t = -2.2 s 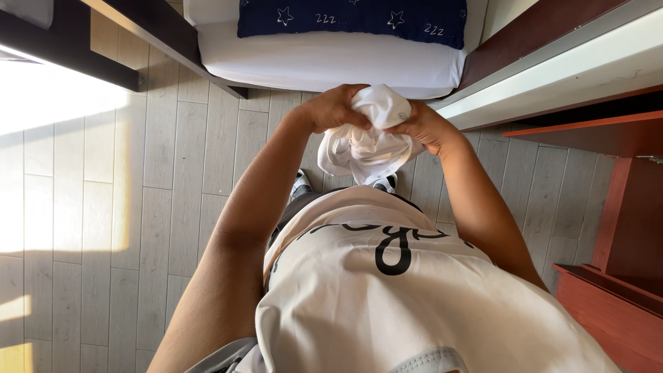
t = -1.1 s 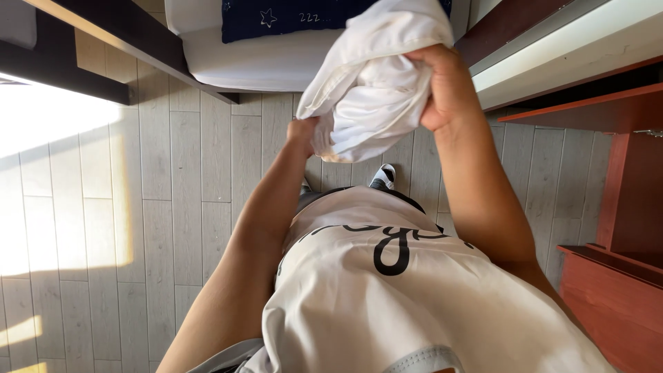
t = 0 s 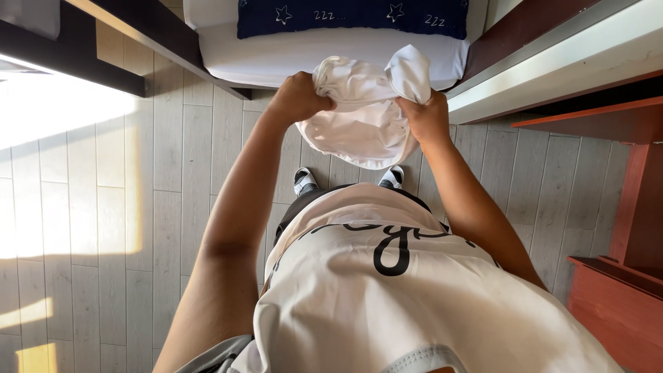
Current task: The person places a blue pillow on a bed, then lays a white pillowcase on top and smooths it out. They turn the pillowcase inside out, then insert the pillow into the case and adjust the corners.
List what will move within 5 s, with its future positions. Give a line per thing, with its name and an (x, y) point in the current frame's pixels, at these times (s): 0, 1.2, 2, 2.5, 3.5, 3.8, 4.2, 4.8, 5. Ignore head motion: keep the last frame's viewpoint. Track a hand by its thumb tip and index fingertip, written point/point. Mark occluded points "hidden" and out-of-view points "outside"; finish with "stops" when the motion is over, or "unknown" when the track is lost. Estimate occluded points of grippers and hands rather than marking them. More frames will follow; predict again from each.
left hand: (332, 110)/(320, 97) (339, 99)/(335, 96) (354, 118)/(341, 99) (361, 95)/(378, 87) (347, 91)/(356, 84) (365, 104)/(372, 97) (341, 92)/(330, 86) (362, 111)/(368, 94) (368, 116)/(360, 94)
right hand: (399, 98)/(400, 91) (380, 103)/(385, 95) (397, 94)/(393, 86) (387, 101)/(391, 84) (370, 125)/(375, 99) (370, 121)/(371, 102) (377, 115)/(382, 99) (373, 116)/(375, 99) (383, 108)/(385, 91)

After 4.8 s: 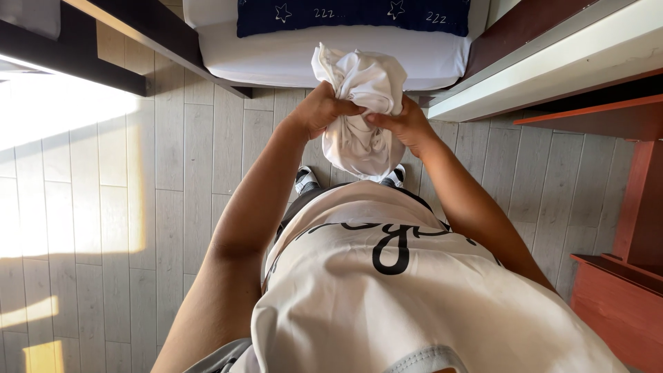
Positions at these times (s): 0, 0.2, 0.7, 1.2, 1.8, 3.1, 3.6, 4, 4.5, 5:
left hand: (360, 111)/(367, 94) (367, 116)/(359, 94) (353, 113)/(360, 92) (352, 119)/(365, 106) (361, 110)/(365, 97) (371, 121)/(369, 103) (372, 121)/(367, 98) (374, 122)/(365, 93) (375, 124)/(371, 97) (368, 122)/(362, 100)
right hand: (372, 116)/(374, 99) (382, 108)/(384, 90) (376, 114)/(382, 93) (367, 118)/(373, 96) (378, 113)/(391, 92) (399, 108)/(384, 94) (381, 138)/(376, 103) (380, 130)/(375, 113) (392, 117)/(385, 96) (393, 121)/(389, 95)

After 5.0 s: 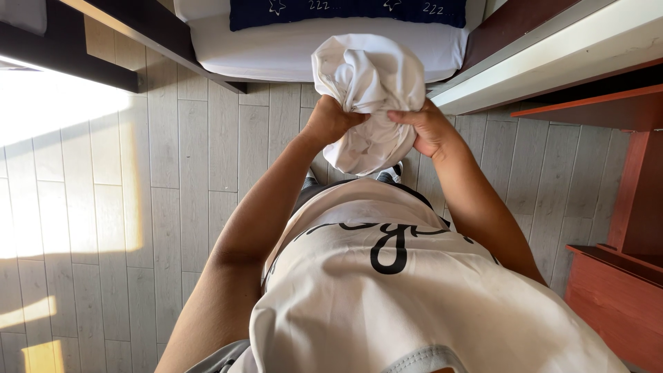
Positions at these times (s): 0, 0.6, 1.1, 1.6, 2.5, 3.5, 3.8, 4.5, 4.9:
white pillowcase: (370, 100) (357, 117) (318, 100) (327, 64) outside outside outside outside outside
blue star-patterned pillow: (347, 9) (347, 9) (347, 9) (347, 9) outside (301, 50) stops
left hand: (366, 116)/(360, 94) (267, 113)/(263, 102) (221, 83)/(208, 63) (254, 28)/(250, 6) outside unknown
right hand: (391, 116)/(388, 89) (439, 122)/(450, 109) (406, 122)/(419, 112) (393, 103)/(401, 100) outside outside outside outside outside

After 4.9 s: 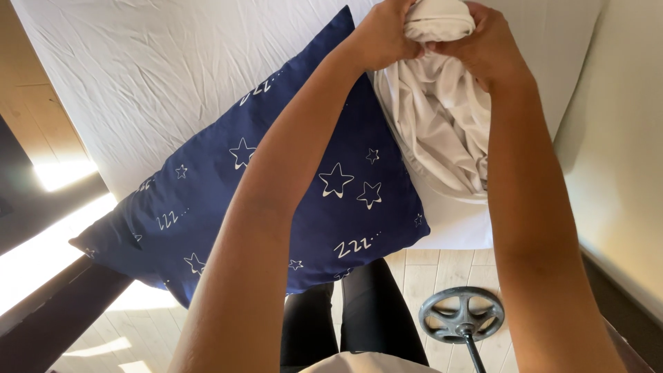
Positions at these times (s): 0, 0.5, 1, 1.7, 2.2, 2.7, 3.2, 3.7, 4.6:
white pillowcase: (437, 102) (426, 97) (426, 38) (426, 71) (448, 78) (466, 98) (466, 90) (507, 138) (474, 136)
blue star-patterned pillow: (292, 184) (287, 194) (305, 193) (302, 192) (313, 188) (320, 198) (304, 165) (357, 182) (347, 159)
left hand: (422, 56)/(428, 0) (329, 88)/(312, 74) (425, 84)/(409, 73) (400, 47)/(388, 40) (410, 50)/(424, 34) (356, 100)/(379, 60) (437, 222)/(454, 210) (509, 136)/(530, 117) (500, 160)/(516, 151)
right hand: (427, 51)/(436, 16) (419, 47)/(430, 14) (426, 44)/(433, 16) (439, 74)/(438, 54) (431, 42)/(424, 32) (508, 78)/(558, 49) (502, 146)/(513, 133) (503, 139)/(513, 143) (553, 160)/(580, 154)

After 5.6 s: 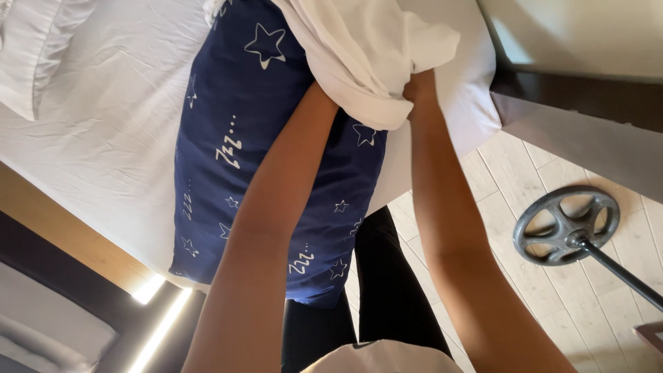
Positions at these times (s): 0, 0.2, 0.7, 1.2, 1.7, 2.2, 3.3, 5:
white pillowcase: (368, 52) (389, 52) (350, 59) (363, 50) (103, 89) (195, 92) (200, 120) (138, 147)
blue star-patterned pillow: (267, 145) (275, 146) (274, 176) (253, 188) (184, 233) (217, 264) (226, 248) (254, 260)
left hand: (368, 86)/(368, 57) (384, 71)/(384, 37) (356, 116)/(348, 81) (359, 134)/(366, 124) (188, 124)/(158, 101) (182, 179)/(151, 160) (189, 219)/(165, 208) (170, 103)/(172, 84)
right hand: (474, 41)/(442, 30) (477, 46)/(447, 33) (471, 23)/(450, 24) (370, 204)/(370, 186) (198, 269)/(173, 175) (219, 259)/(205, 195) (206, 204)/(186, 159) (223, 188)/(204, 128)

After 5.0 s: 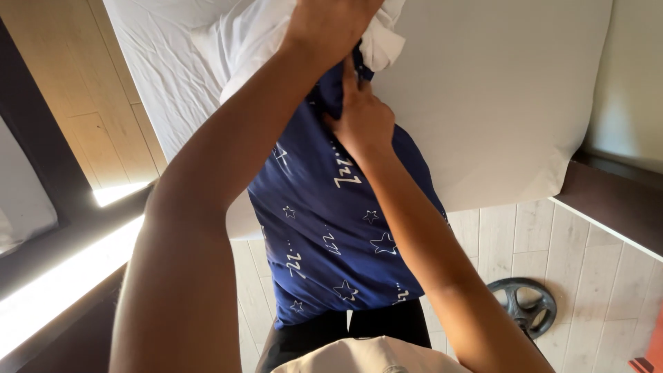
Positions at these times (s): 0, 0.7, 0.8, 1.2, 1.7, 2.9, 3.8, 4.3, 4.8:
white pillowcase: (267, 36) (284, 57) (310, 66) (304, 54) (312, 71) (178, 104) (208, 113) (253, 118) (257, 104)
blue star-patterned pillow: (337, 192) (342, 186) (342, 190) (340, 190) (350, 180) (340, 127) (289, 167) stops
left hand: (351, 12)/outside (409, 71)/(408, 65) (419, 104)/(420, 96) (371, 106)/(375, 84) unknown
right hand: (327, 116)/(352, 52) (319, 84)/(326, 66) (318, 86)/(326, 67) (336, 113)/(343, 89) (394, 179)/(413, 137) (288, 235)/(259, 209) (279, 186)/(267, 130) (283, 176)/(281, 127) (275, 171)/(272, 114)

